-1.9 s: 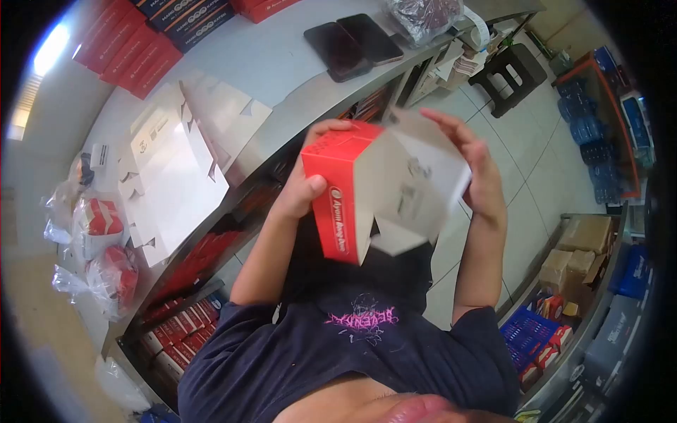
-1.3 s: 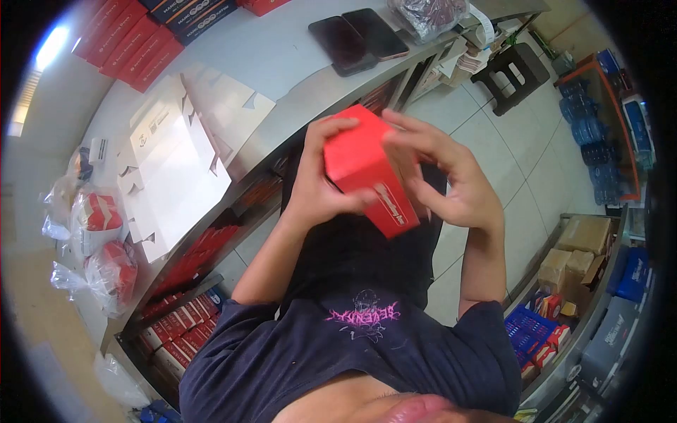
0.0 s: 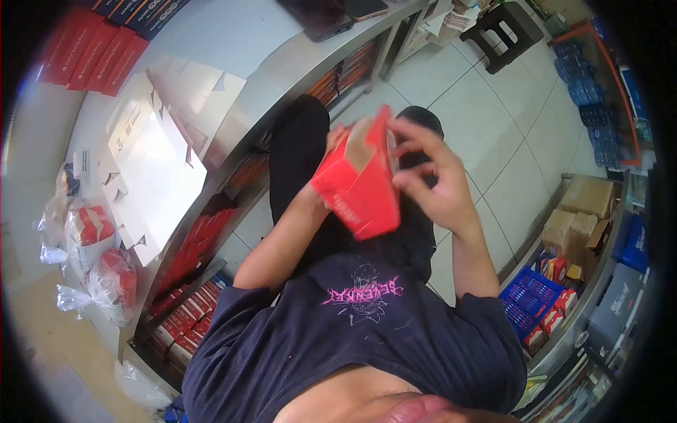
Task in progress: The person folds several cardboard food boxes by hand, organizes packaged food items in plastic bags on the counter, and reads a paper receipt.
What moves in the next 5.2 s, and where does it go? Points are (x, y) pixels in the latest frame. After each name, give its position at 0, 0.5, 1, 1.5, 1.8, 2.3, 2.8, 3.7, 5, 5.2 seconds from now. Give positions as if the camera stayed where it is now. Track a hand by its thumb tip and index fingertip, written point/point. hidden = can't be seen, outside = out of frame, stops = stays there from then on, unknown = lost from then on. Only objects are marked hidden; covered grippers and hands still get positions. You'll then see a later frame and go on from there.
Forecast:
red cardboard food box: (360, 178) (373, 209) (371, 221) (372, 223) (373, 223) (376, 224) (372, 223) (368, 210) (348, 196) (353, 195)
left hand: (344, 124)/(383, 127) (297, 173)/(328, 147) (331, 206)/(338, 181) (335, 217)/(340, 212) (339, 209)/(342, 205) (340, 214)/(344, 211) (337, 202)/(335, 191) (320, 196)/(323, 168) (352, 199)/(339, 181) (346, 196)/(330, 161)
right hand: (395, 173)/(400, 125) (424, 176)/(403, 174) (421, 201)/(412, 198) (419, 225)/(413, 219) (416, 217)/(415, 213) (417, 225)/(419, 221) (416, 204)/(413, 201) (419, 193)/(412, 173) (363, 203)/(366, 188) (365, 195)/(365, 171)

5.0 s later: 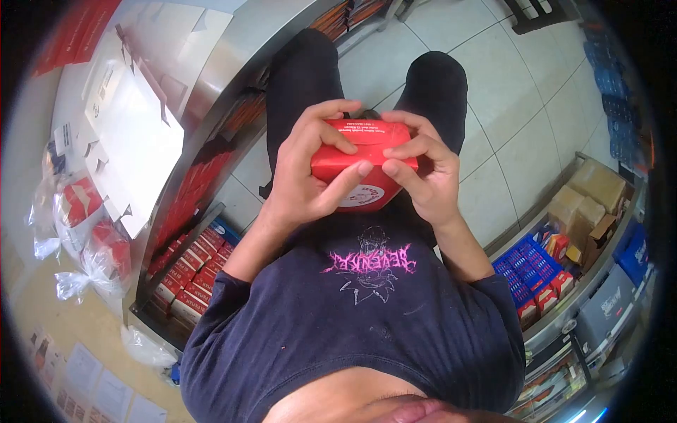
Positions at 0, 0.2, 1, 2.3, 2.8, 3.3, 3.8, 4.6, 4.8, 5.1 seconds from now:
red cardboard food box: (362, 161) (369, 160) (126, 38) hidden hidden hidden hidden hidden hidden hidden
red cardboard food box: (135, 137) (135, 137) (135, 137) (135, 137) (129, 129) (81, 154) hidden outside outside outside
left hand: (367, 165)/(352, 141) (360, 161)/(341, 115) (75, 164)/(78, 135) unknown
right hand: (381, 170)/(386, 151) (386, 162)/(386, 130) (502, 53)/(440, 20) (409, 80)/(392, 80) (399, 77)/(383, 80) (404, 82)/(387, 83) unknown

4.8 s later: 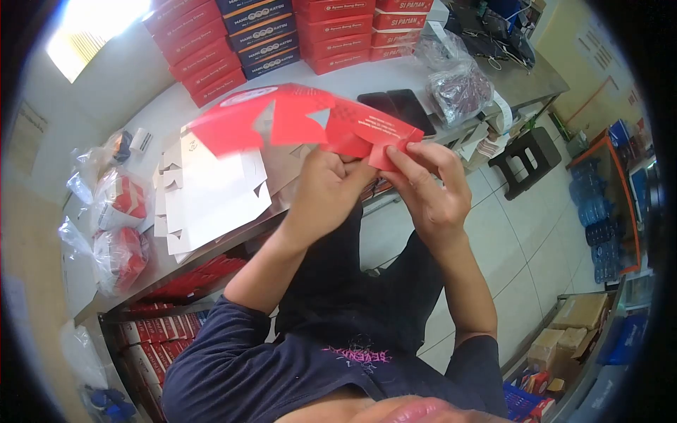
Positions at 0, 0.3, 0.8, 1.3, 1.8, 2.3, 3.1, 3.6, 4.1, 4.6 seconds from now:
red cardboard food box: (312, 122) (333, 124) (352, 121) (353, 115) (351, 135) (357, 174) (353, 134) (374, 142) (362, 145) (361, 148)
left hand: (373, 154)/(374, 135) (367, 174)/(358, 124) (337, 107)/(346, 88) (340, 108)/(346, 95) (377, 154)/(364, 124) (368, 168)/(360, 134) (377, 212)/(390, 170) (335, 136)/(355, 124) (364, 145)/(368, 126) (377, 164)/(379, 146)
right hand: (389, 174)/(392, 148) (380, 186)/(406, 164) (380, 187)/(406, 181) (394, 169)/(405, 163) (393, 160)/(415, 156) (375, 190)/(406, 163) (402, 199)/(403, 155) (377, 203)/(365, 151) (402, 174)/(401, 137) (397, 186)/(404, 160)

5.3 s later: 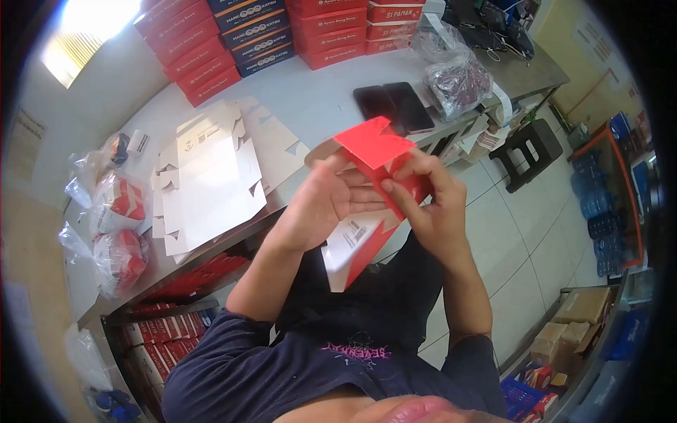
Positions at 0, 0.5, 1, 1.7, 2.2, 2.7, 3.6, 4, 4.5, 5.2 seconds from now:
red cardboard food box: (370, 185) (363, 189) (391, 224) (381, 219) (359, 211) (397, 229) (395, 275) (392, 293) (387, 300) (373, 298)
left hand: (332, 156)/(375, 144) (356, 176)/(352, 168) (330, 252)/(346, 227) (376, 252)/(367, 171) (324, 176)/(353, 169) (351, 187)/(393, 202) (350, 228)/(370, 232) (365, 270)/(368, 244) (363, 281)/(368, 278) (365, 275)/(367, 272)
right hand: (384, 186)/(401, 172) (377, 189)/(394, 176) (416, 224)/(426, 190) (416, 207)/(396, 182) (421, 239)/(406, 203) (413, 261)/(429, 234) (438, 261)/(426, 250) (429, 290)/(431, 277) (419, 310)/(422, 307) (417, 293)/(419, 295)

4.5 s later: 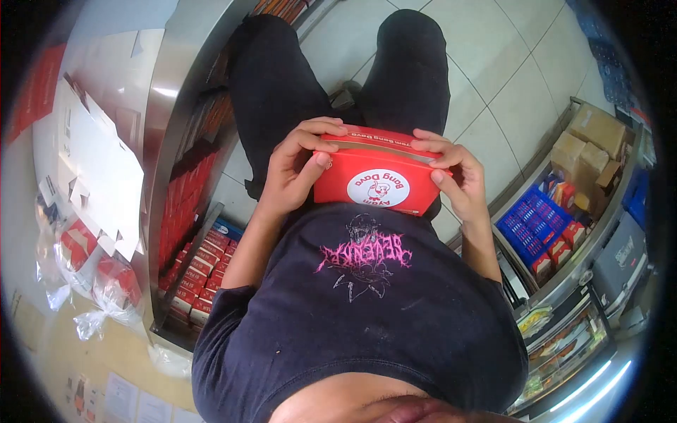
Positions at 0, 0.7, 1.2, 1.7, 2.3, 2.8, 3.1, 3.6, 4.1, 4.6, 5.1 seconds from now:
red cardboard food box: (379, 172) (357, 166) (369, 164) (314, 122) (332, 135) (217, 9) hidden hidden hidden hidden hidden
left hand: (328, 157)/(334, 149) (328, 144)/(331, 136) (326, 133)/(334, 110) (271, 113)/(255, 92) (298, 113)/(287, 92) (211, 128)/(139, 91) unknown
right hand: (432, 173)/(435, 167) (421, 139)/(424, 140) (418, 131)/(414, 129) (391, 111)/(406, 104) (375, 129)/(375, 97) (271, 95)/outside (313, 82)/(318, 68) (363, 73)/(361, 76) (361, 72)/(358, 74) (354, 70)/(352, 73) (356, 73)/(352, 74)

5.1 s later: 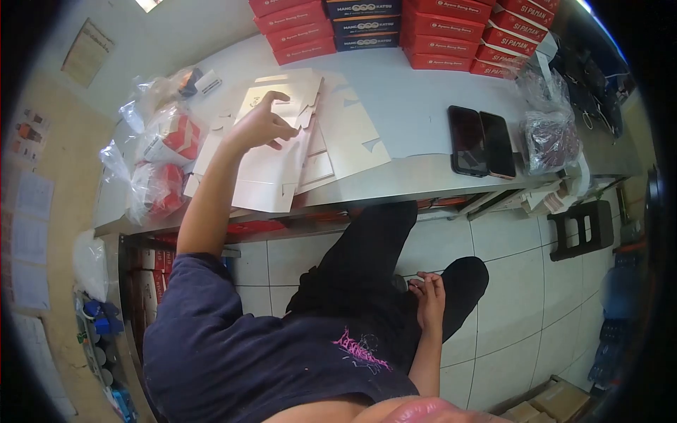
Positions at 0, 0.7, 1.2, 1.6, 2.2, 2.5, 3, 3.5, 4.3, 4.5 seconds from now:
red cardboard food box: (264, 143) (259, 143) (258, 148) (266, 68) (461, 158) (393, 184) (399, 167) (416, 184) (465, 232) (459, 238)
left hand: (299, 132)/(287, 104) (305, 172)/(296, 143) (279, 166)/(272, 148) (186, 81)/(195, 52) (463, 245)/(472, 198) (450, 271)/(459, 249) (453, 244)/(459, 223) (465, 272)/(469, 236) (461, 309)/(479, 289) (467, 316)/(486, 278)
right hand: (429, 277)/(426, 276) (427, 278)/(425, 276) (426, 278)/(424, 276) (394, 277)/(414, 254) (447, 330)/(466, 319) (454, 310)/(483, 292) (453, 325)/(484, 323) (458, 316)/(490, 301) (455, 330)/(476, 335) (458, 326)/(472, 330)

